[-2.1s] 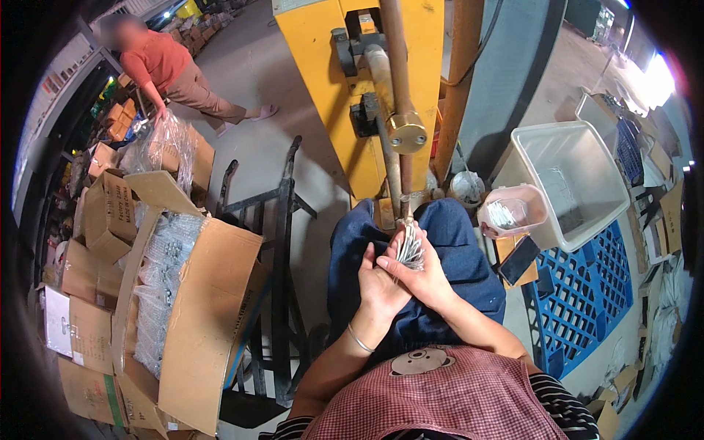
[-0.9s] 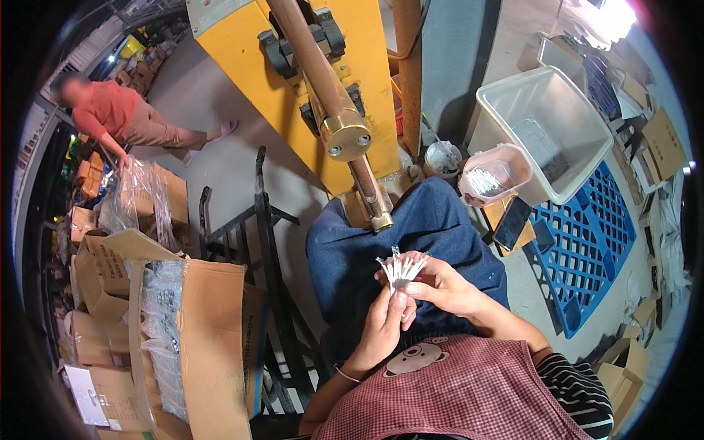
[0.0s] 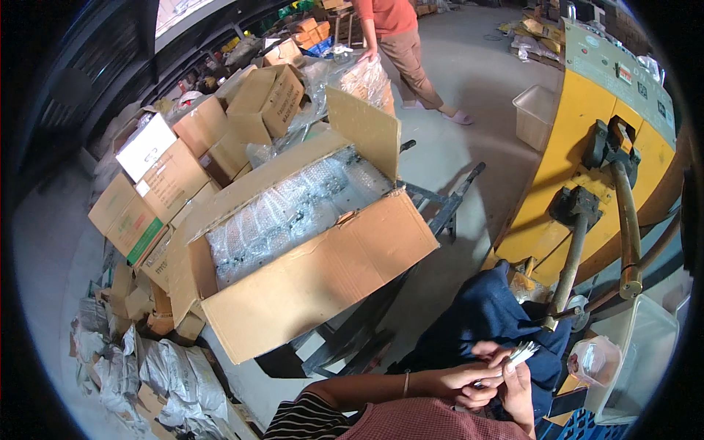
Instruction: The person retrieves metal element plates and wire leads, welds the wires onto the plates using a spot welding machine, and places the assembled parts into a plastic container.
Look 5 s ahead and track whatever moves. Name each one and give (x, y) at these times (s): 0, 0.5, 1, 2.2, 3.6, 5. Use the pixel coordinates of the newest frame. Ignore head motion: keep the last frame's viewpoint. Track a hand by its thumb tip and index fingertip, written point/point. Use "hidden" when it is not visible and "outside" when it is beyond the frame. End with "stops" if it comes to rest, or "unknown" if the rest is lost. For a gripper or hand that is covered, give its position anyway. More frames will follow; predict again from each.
bundle of white wire leads: (520, 355) (558, 366) (557, 360) (560, 357) (576, 376) (590, 358)
bubble-wrapped metal element plates: hidden hidden hidden (312, 183) (486, 353) (517, 316)
left hand: (500, 365)/(486, 386) (310, 182)/(308, 186) (274, 179)/(266, 178) (295, 170)/(286, 168) (480, 380)/(490, 335) (515, 332)/(509, 293)
right hand: (513, 358)/(495, 362) (551, 365)/(547, 367) (548, 363)/(548, 361) (551, 358)/(549, 360) (565, 370)/(567, 369) (585, 349)/(590, 347)

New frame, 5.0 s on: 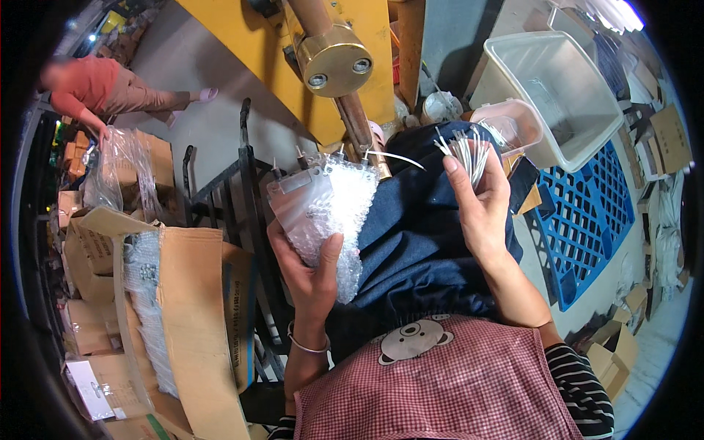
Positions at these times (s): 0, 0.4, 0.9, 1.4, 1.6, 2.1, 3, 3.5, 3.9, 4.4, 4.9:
bundle of white wire leads: (470, 159) (452, 163) (422, 144) (436, 150) (462, 147) (462, 145) (458, 150) (498, 152) (470, 151) (465, 154) (470, 142)
bubble-wrapped metal element plates: (324, 218) (352, 224) (347, 219) (342, 222) (341, 218) (347, 229) (345, 228) (340, 216) (352, 220) (368, 223) (373, 221)
left hand: (336, 235)/(294, 208) (355, 243)/(312, 212) (353, 236)/(305, 201) (344, 234)/(308, 203) (347, 233)/(306, 202) (323, 219)/(315, 201) (320, 210)/(326, 199) (316, 195)/(328, 189) (329, 211)/(325, 194) (348, 215)/(339, 194) (353, 214)/(345, 194)
right hand: (450, 159)/(456, 149) (419, 170)/(427, 159) (389, 162)/(394, 154) (406, 160)/(408, 151) (430, 155)/(437, 141) (428, 152)/(432, 133) (425, 159)/(432, 137) (468, 157)/(471, 140) (440, 157)/(442, 143) (428, 161)/(436, 145) (452, 154)/(449, 142)

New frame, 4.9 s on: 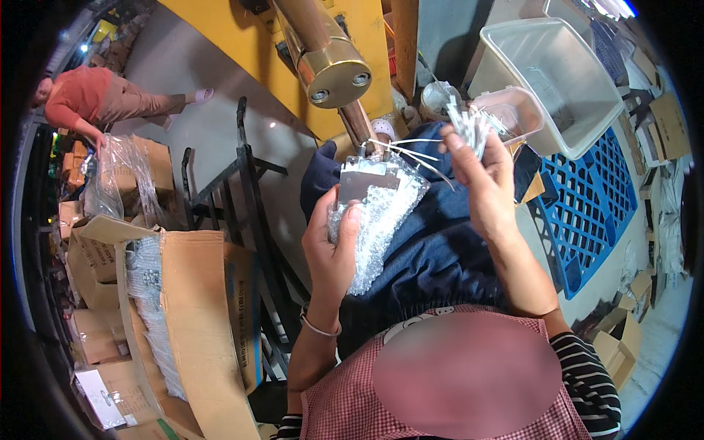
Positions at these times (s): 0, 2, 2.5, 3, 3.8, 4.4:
bundle of white wire leads: (470, 129) (537, 127) (549, 81) (470, 170) (461, 160) (452, 147)
bubble-wrapped metal element plates: (374, 213) (520, 88) (520, 88) hidden hidden hidden
right hand: (451, 142)/(447, 129) (530, 130)/(537, 131) (542, 80)/(536, 78) (447, 167)/(459, 173) (437, 163)/(449, 168) (432, 151)/(444, 157)

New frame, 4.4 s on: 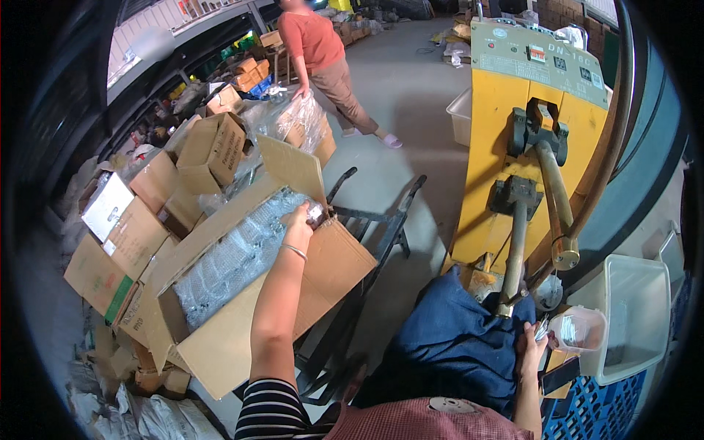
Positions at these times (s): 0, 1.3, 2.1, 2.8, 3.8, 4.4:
bundle of white wire leads: (541, 330) (554, 336) (557, 321) (547, 319) (557, 330) (542, 310)
bubble-wrapped metal element plates: (311, 214) (458, 303) (472, 300) (477, 311) (473, 319) (481, 321)
left hand: (310, 195)/(316, 200) (457, 321)/(444, 290) (474, 314)/(460, 288) (478, 332)/(463, 300) (467, 325)/(456, 307) (474, 316)/(465, 309)
right hand: (529, 324)/(532, 333) (538, 328)/(541, 326) (550, 316)/(556, 312) (533, 310)/(537, 309) (546, 319)/(550, 314) (528, 307)/(535, 299)

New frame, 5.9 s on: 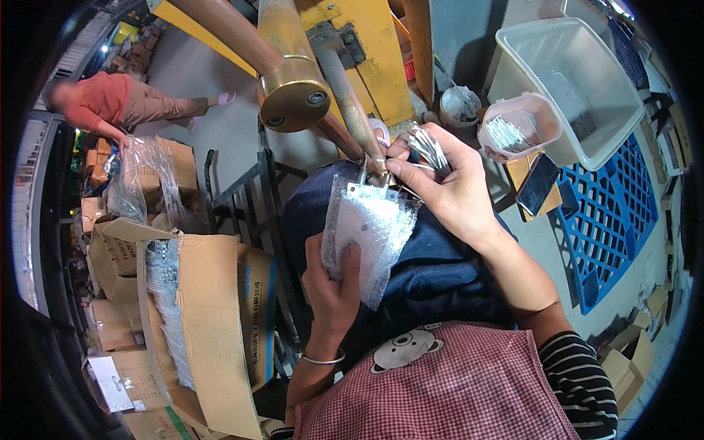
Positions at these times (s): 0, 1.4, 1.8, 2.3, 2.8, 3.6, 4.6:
bundle of white wire leads: (427, 150) (477, 223) (578, 123) (555, 102) (574, 114) (455, 188) (468, 163)
bubble-wrapped metal element plates: (368, 233) (426, 222) (546, 114) (548, 126) (550, 139) hidden hidden
left hand: (354, 246)/(337, 234) (439, 252)/(427, 213) unknown
right hand: (394, 166)/(400, 154) (457, 223)/(453, 224) (564, 116)/(558, 110) (553, 109)/(561, 106) (568, 115)/(573, 113) (433, 178)/(454, 191) (441, 159)/(456, 172)

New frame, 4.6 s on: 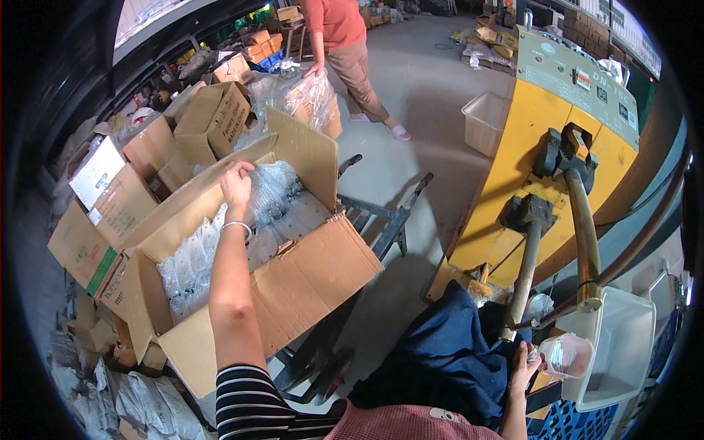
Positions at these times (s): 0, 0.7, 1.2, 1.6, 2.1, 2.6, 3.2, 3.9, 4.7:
bundle of white wire leads: (532, 355) (532, 360) (530, 360) (519, 362) (547, 370) (544, 349) (550, 350) stops
bubble-wrapped metal element plates: (267, 189) (265, 202) (235, 245) (412, 350) (453, 346) (466, 331) (473, 333) stops
left hand: (241, 172)/(247, 165) (253, 180)/(241, 178) (224, 274)/(230, 263) (413, 389)/(408, 348) (450, 377)/(441, 322) (463, 340)/(458, 312) (473, 342)/(465, 312) stops
right hand: (522, 341)/(521, 355) (523, 346)/(524, 350) (521, 344)/(516, 357) (515, 365)/(526, 360) (542, 369)/(550, 365) (528, 343)/(532, 341) (541, 342)/(546, 339) (551, 344)/(557, 339) (546, 341)/(550, 337)

